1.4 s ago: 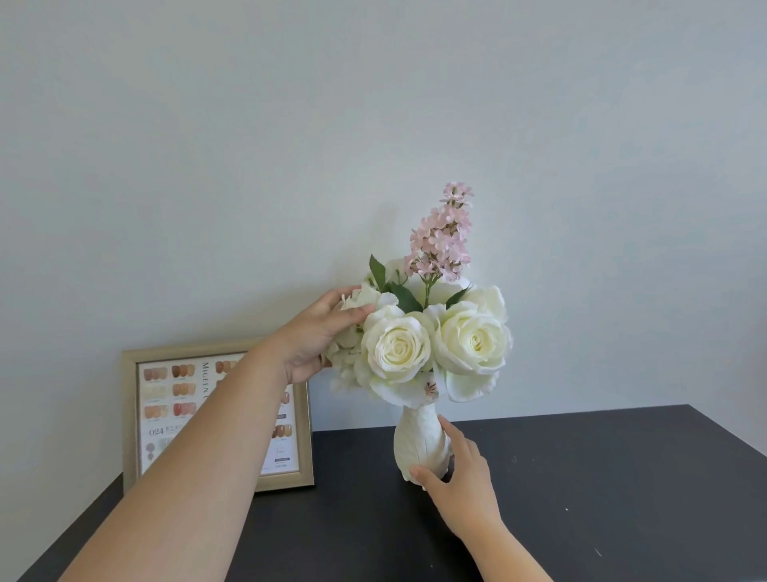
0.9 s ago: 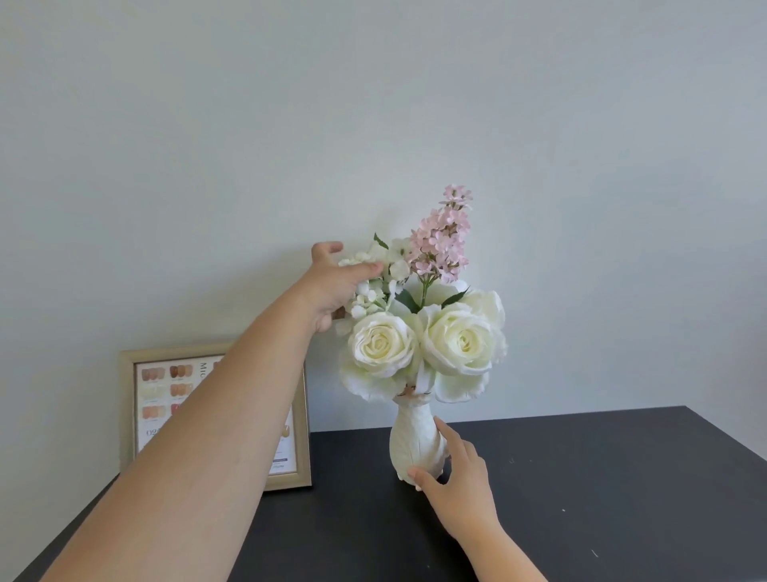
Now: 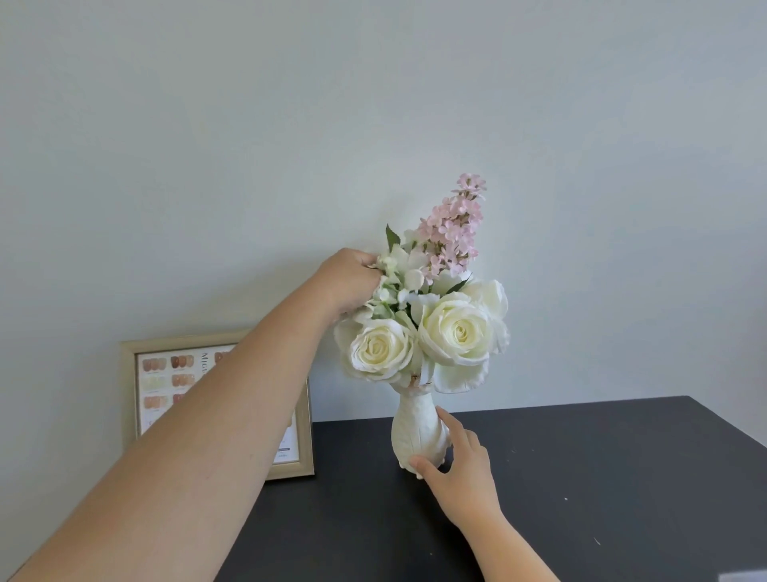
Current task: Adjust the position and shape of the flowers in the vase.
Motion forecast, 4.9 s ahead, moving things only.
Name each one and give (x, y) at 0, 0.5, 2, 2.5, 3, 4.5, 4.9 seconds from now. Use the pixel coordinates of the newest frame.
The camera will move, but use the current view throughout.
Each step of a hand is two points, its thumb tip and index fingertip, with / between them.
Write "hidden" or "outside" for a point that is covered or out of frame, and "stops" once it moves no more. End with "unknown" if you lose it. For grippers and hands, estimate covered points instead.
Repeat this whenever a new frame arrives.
white hydrangea stem: (399, 274) (402, 270) (389, 258) stops
white hydrangea stem: hidden hidden (698, 150) (507, 223) (414, 259) (373, 327) (392, 346)
cream white rose: (379, 349) (379, 349) (377, 334) (356, 310) (353, 314) (340, 311) (346, 310)
left hand: (385, 280)/(399, 278) (407, 250)/(387, 241) (417, 381)/(389, 305) (364, 326)/(353, 286) (360, 329)/(350, 286) (350, 325)/(347, 304) (319, 303)/(326, 287)
right hand: (410, 457)/(440, 406) (412, 457)/(441, 405) (522, 161)/(511, 130) unknown

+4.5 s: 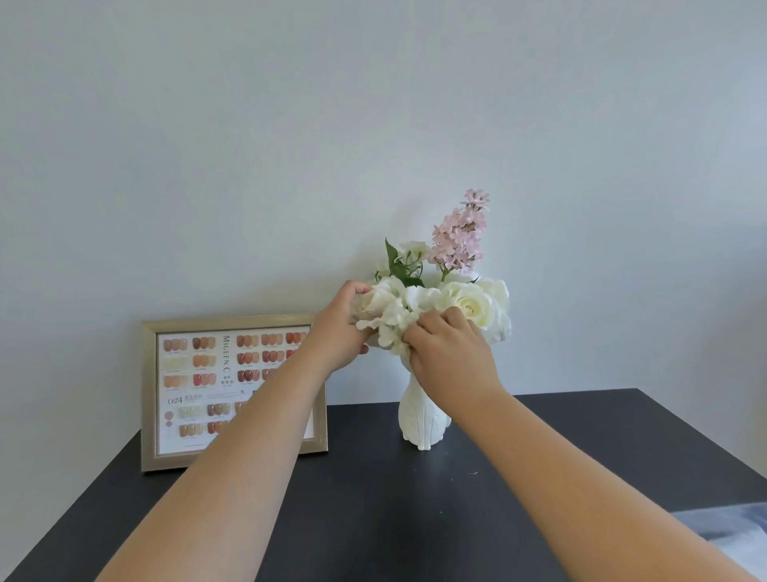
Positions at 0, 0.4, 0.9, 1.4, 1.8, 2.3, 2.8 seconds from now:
white hydrangea stem: (401, 318) (418, 335) stops
pink lilac sprig: (460, 235) (460, 235) (460, 235) (460, 235) (440, 229) (419, 234) (422, 233)
left hand: (382, 315)/(380, 297) (359, 294)/(358, 281) (341, 279)/(344, 270) (349, 284)/(342, 268) (396, 304)/(380, 270) (399, 308)/(391, 278) (394, 310)/(391, 282)
right hand: (425, 354)/(421, 352) (475, 317)/(468, 298) (533, 295)/(540, 276) (500, 268)/(505, 255) (432, 271)/(442, 269) (421, 292)/(434, 276) (425, 289)/(438, 253)

